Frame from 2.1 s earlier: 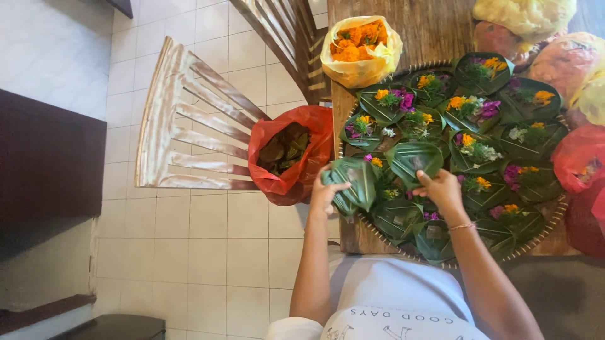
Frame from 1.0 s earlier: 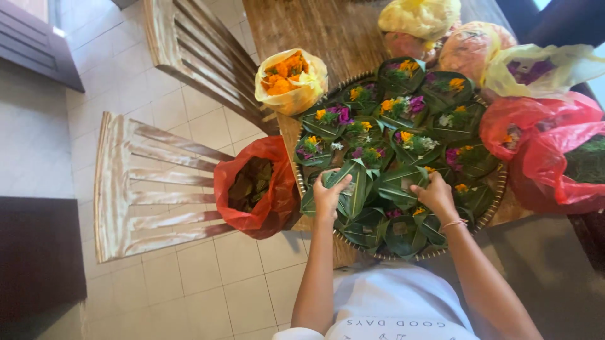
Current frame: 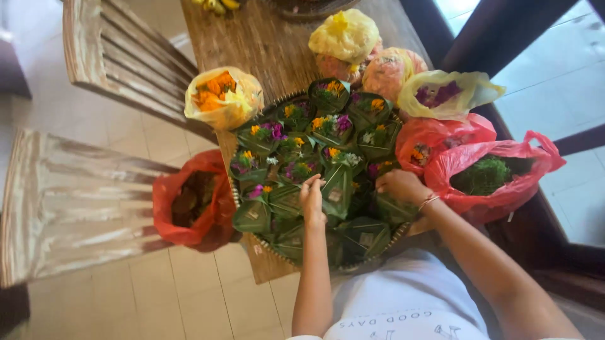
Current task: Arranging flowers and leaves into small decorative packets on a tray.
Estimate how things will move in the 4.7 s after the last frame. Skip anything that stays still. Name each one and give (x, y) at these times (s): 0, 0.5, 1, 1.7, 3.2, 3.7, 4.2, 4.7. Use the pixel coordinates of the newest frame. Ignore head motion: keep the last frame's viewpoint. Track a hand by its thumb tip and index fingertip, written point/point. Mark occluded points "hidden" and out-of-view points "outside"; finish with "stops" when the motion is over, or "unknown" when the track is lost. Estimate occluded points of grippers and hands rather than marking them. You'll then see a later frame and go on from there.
red bag of leaf trays: (195, 201) (195, 201) (195, 201) (195, 201) (233, 214) (244, 222) (217, 210) (214, 213)
red bag of mixed petals: (435, 142) (451, 135) (454, 134) hidden hidden hidden hidden hidden
small stack of leaf trays: (337, 189) (365, 161) (395, 175) hidden hidden hidden hidden hidden
large stack of leaf trays: hidden hidden hidden hidden (231, 213) (234, 219) (205, 210) (173, 197)
left hand: (320, 181)/(319, 177) (358, 169)/(354, 166) (394, 181)/(379, 178) (213, 261)/(212, 255) (219, 233)/(218, 223) (227, 231)/(226, 227) (196, 212)/(192, 203) (139, 220)/(153, 199)
right hand: (380, 191)/(378, 188) (427, 143)/(431, 130) (436, 145)/(438, 129) (255, 212)/(250, 209) (233, 219)/(240, 206) (215, 230)/(231, 215) (208, 221)/(218, 209) (171, 200)/(182, 193)

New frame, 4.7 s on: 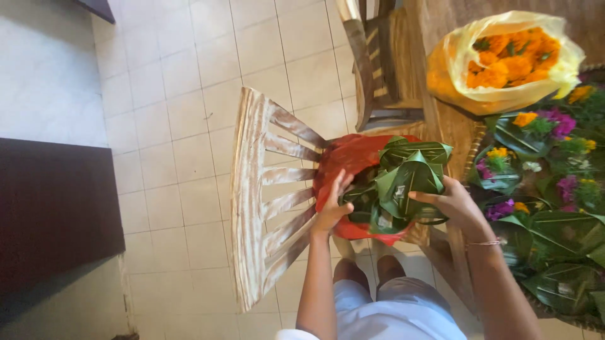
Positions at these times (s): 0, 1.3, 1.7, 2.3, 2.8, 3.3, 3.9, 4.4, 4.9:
large stack of leaf trays: (402, 184) (595, 247) outside outside outside (495, 207) (468, 183) (522, 178) (518, 172)
left hand: (350, 207)/(343, 171) (573, 253)/(569, 247) outside outside (600, 256)/(596, 230) (466, 205)/(471, 202) (458, 192)/(470, 188) (504, 181)/(511, 178) (509, 175)/(515, 175)
right hand: (413, 193)/(415, 181) outside outside outside outside outside (491, 181)/(485, 175) outside outside

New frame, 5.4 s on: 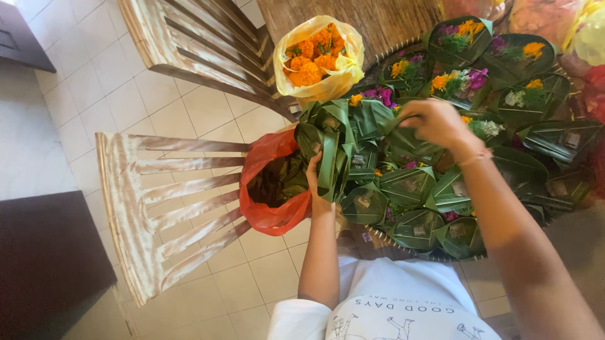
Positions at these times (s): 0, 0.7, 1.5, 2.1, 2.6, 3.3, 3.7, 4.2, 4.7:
large stack of leaf trays: (328, 146) (337, 146) (372, 160) (429, 182) (456, 166) (460, 159) (494, 163) (455, 158) (490, 157)
folded green leaf tray: (372, 118) hidden hidden (355, 164) stops
folded green leaf tray: hidden hidden hidden hidden hidden hidden hidden (517, 108) (540, 93)
left hand: (319, 154)/(332, 148) (326, 154)/(336, 148) (361, 167)/(368, 164) (412, 189)/(422, 186) (435, 172)/(441, 168) (450, 169)/(453, 164) (482, 170)/(468, 154) (446, 155)/(445, 149) (481, 157)/(480, 137)
right hand: (403, 122)/(401, 114) (371, 123)/(365, 98) (459, 155)/(469, 144) (518, 177)/(510, 168) (571, 94)/(565, 87) (458, 99)/(444, 101) (561, 108)/(525, 94) (575, 82)/(575, 82) (566, 97)/(586, 86)

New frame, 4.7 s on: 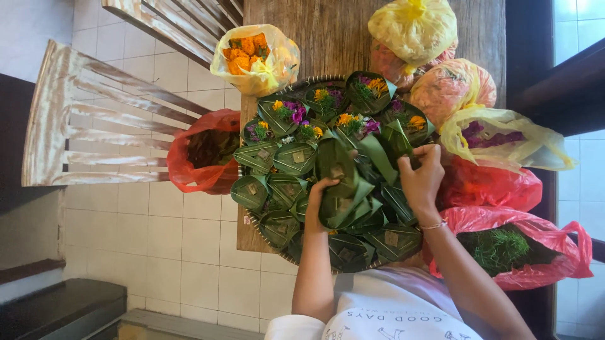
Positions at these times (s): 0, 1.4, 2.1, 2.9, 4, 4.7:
large stack of leaf trays: (344, 184) (358, 182) (350, 155) (323, 139) (288, 140) (281, 150)
folded green leaf tray: (392, 146) (408, 159) stops
folded green leaf tray: hidden hidden (407, 115) hidden (421, 112) (421, 112)
folded green leaf tray: hidden hidden hidden (362, 89) (386, 112) (386, 112)
left hand: (335, 181)/(346, 166) (346, 174)/(357, 171) (339, 150)/(346, 151) (322, 140)/(310, 128) (270, 143)/(274, 146) (269, 143)/(275, 144)
right hand: (404, 155)/(418, 152) (413, 156)/(432, 146) (420, 120)/(432, 119) (370, 79)/(372, 78) (338, 97)/(338, 91) (294, 122)/(299, 110)

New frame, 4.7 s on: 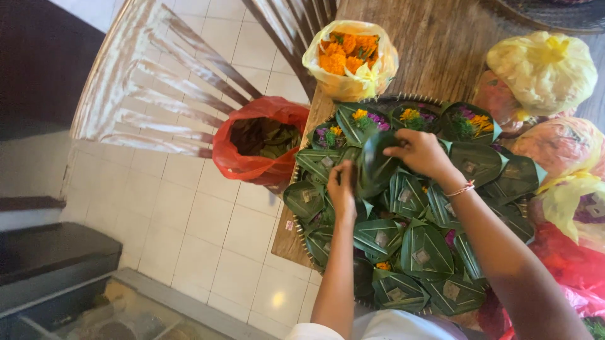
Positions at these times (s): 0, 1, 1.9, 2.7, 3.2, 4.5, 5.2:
yellow bag of marigolds: (351, 60) (351, 60) (351, 60) (364, 64) (379, 28) (349, 38) (349, 38)
red bag of leaf trays: (260, 142) (260, 142) (260, 142) (260, 142) (260, 142) (273, 131) (258, 140)
large stack of leaf trays: (357, 175) (319, 171) (303, 146) (431, 93) (412, 82) hidden hidden
folded green leaf tray: (378, 161) (394, 132) stops
left hand: (348, 165)/(351, 166) (326, 174)/(324, 164) (302, 150)/(295, 140) (366, 78)/(373, 97) (370, 59)/(367, 61) (258, 129)/(259, 127) (251, 127)/(243, 115)
right hand: (386, 153)/(395, 140) (363, 148)/(364, 143) (355, 143)/(368, 149) (439, 94)/(446, 95) (418, 89)/(418, 85) (277, 129)/(279, 133) (261, 127)/(273, 132)

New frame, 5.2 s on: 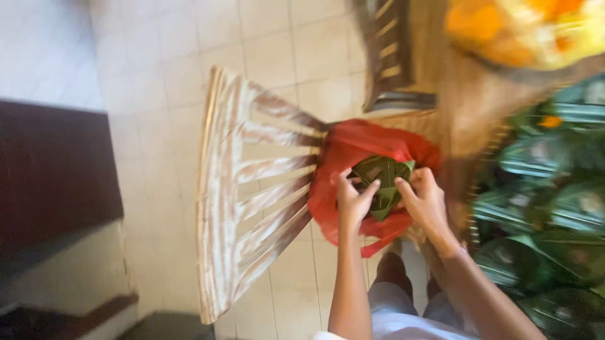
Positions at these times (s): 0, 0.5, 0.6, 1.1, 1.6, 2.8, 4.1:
folded green leaf tray: (373, 179) (558, 118) outside outside outside outside outside
folded green leaf tray: (389, 184) outside outside outside outside stops
left hand: (377, 183)/(352, 170) (510, 143)/(507, 104) (585, 105)/(597, 62) outside outside outside outside
right hand: (399, 181)/(413, 179) outside outside outside outside unknown

